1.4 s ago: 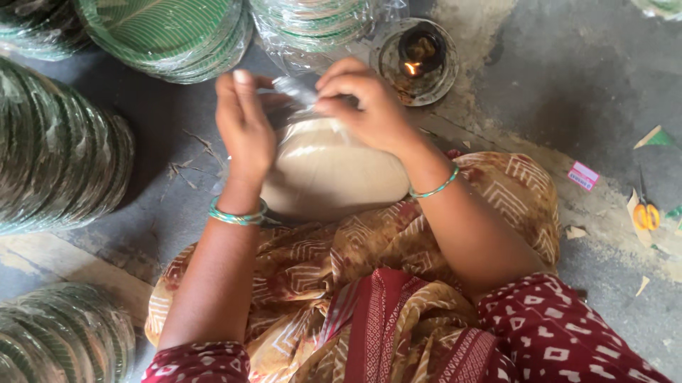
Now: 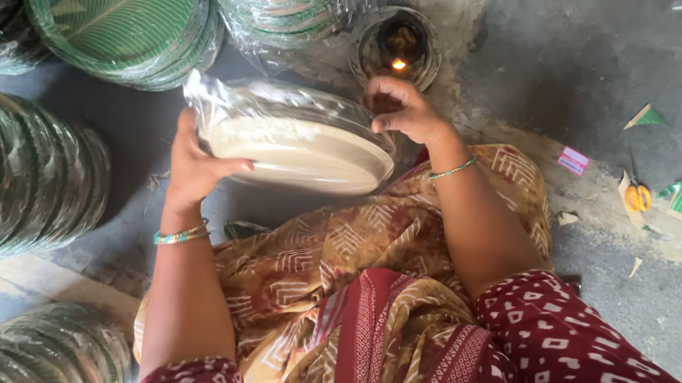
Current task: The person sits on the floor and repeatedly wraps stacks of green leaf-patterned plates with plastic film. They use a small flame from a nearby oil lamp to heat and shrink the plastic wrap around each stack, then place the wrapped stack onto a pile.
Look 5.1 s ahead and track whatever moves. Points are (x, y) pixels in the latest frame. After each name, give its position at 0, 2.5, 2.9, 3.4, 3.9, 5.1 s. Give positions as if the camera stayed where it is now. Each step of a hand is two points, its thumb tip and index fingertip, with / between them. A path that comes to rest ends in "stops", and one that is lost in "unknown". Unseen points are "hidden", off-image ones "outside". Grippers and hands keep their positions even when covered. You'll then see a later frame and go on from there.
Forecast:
plastic-wrapped stack of green leaf-patterned plates: (296, 136) (233, 106) (233, 107) (234, 110) (253, 121) (288, 196)
orange-handled scissors: (636, 188) hidden (415, 15) (427, 29) (513, 101) hidden
left hand: (256, 162)/(219, 111) (266, 150)/(210, 88) (268, 154)/(214, 88) (264, 158)/(216, 90) (286, 198)/(259, 150) unknown

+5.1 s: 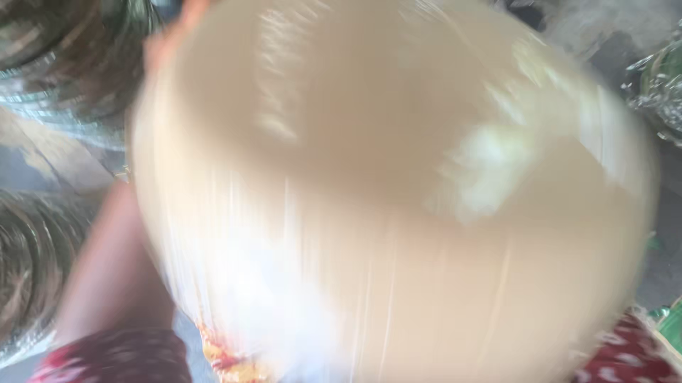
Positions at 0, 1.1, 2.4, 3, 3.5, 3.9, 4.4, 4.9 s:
plastic-wrapped stack of green leaf-patterned plates: (394, 191) (391, 154) (389, 149) (344, 115) outside outside stops
plastic-wrapped stack of green leaf-patterned plates: hidden hidden hidden hidden outside outside outside (328, 128)
right hand: (471, 73)/(457, 79) (469, 140)/(481, 141) (467, 130)/(464, 129) (412, 145)/(424, 111) outside (352, 48)/(348, 18) (493, 52)/(514, 25) (445, 99)/(428, 94)

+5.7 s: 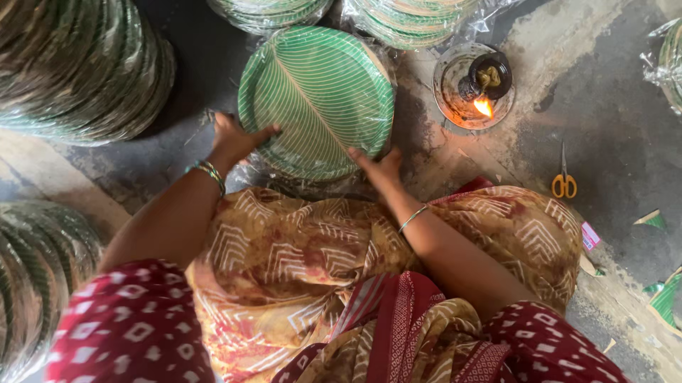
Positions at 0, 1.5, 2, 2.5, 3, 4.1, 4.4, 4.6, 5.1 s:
plastic-wrapped stack of green leaf-patterned plates: (317, 103) (331, 81) (382, 144) (393, 140) (382, 144) (388, 142) (380, 138) (381, 133) (344, 117)
left hand: (276, 123)/(223, 113) (220, 109)/(219, 96) (342, 63)/(337, 61) (372, 60)/(369, 56) (354, 67)/(364, 59) (357, 132)/(324, 117) (344, 122)/(319, 106) (345, 145)/(319, 93) (286, 164)/(264, 111)
right hand: (355, 152)/(380, 148) (425, 133)/(419, 142) (464, 116)/(460, 112) (468, 117)/(483, 123) (419, 136)/(423, 113) (454, 120)/(449, 120) (451, 123)/(454, 117) (452, 148)/(455, 124) (396, 157)/(404, 147)

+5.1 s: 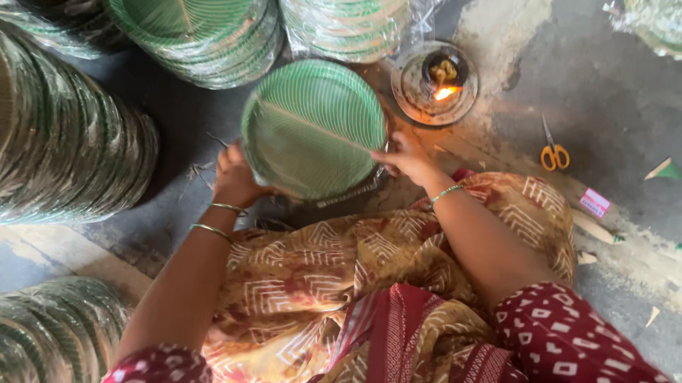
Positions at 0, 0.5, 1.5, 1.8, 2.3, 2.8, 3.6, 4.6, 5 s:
plastic-wrapped stack of green leaf-patterned plates: (314, 130) (319, 124) (325, 151) (350, 142) (372, 133) (341, 141) (371, 122) outside outside
left hand: (273, 189)/(239, 146) (290, 187)/(287, 180) (256, 106)/(249, 100) (287, 90)/(284, 89) (313, 70)/(312, 72) (295, 85)/(302, 78) (320, 118)/(302, 125) (197, 82)/(101, 43) (223, 36)/outside
right hand: (376, 154)/(384, 141) (382, 157)/(384, 157) (390, 97)/(390, 94) (422, 94)/(420, 92) (444, 87)/(455, 80) (371, 108)/(364, 96) (443, 81)/(441, 84) outside outside

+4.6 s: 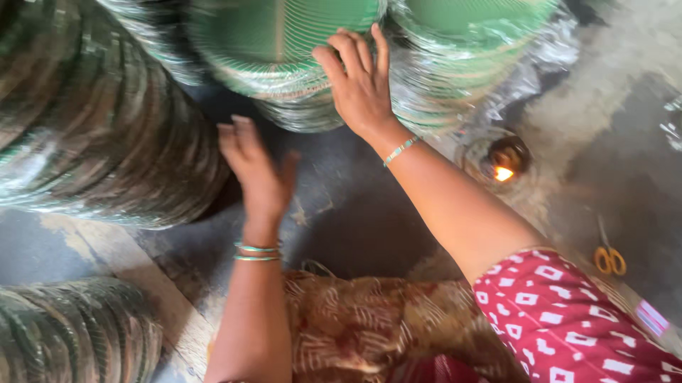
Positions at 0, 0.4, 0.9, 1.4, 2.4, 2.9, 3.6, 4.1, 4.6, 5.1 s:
plastic-wrapped stack of green leaf-patterned plates: (474, 16) (474, 16) (448, 9) outside (354, 160) (353, 171) (373, 195) (385, 106) (405, 204) (420, 199)
left hand: (296, 147)/(239, 108) (328, 113)/(296, 72) outside outside (259, 214)/(257, 190) (327, 205)/(301, 213) (305, 228)/(306, 218) (280, 144)/(279, 133) (362, 143)/(362, 138) (395, 134)/(391, 129)
right hand: (335, 67)/(319, 48) (333, 79)/(316, 43) (547, 143)/(555, 132) (527, 13)/outside (454, 215)/(458, 215) (390, 212)/(414, 204) (466, 218)/(455, 197) (459, 162)/(453, 169) (472, 174)/(472, 172) (488, 171)/(501, 172)

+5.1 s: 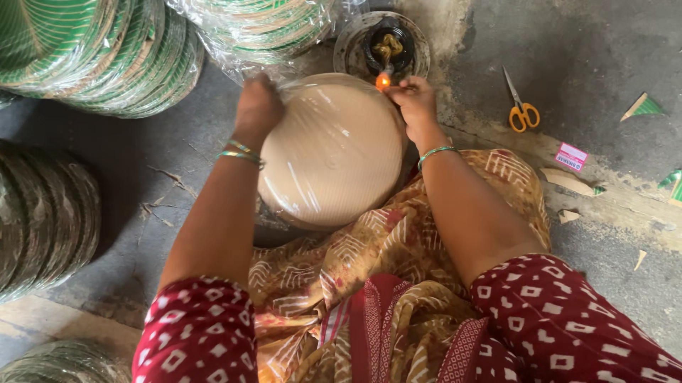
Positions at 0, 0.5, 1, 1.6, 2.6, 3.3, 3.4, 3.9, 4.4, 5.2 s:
plastic-wrapped stack of green leaf-patterned plates: (330, 149) (285, 195) (310, 186) (330, 154) (253, 146) (282, 250) (317, 238) (283, 191) (337, 149) (282, 199)
left hand: (274, 91)/(269, 87) (210, 158)/(211, 150) (182, 141)/(206, 143) (280, 174)/(255, 168) (230, 219)/(181, 183) (56, 271)/(37, 277) (24, 211)/(25, 211) (187, 157)/(180, 156) (261, 100)/(259, 102) (229, 153)/(229, 146)
right hand: (387, 88)/(399, 83) (299, 153)/(289, 136) (314, 120)/(317, 110) (388, 92)/(384, 94) (331, 177)/(335, 167) (416, 108)/(404, 99) (355, 83)/(344, 85) (341, 113)/(340, 116) (398, 88)/(408, 84) (304, 144)/(295, 128)

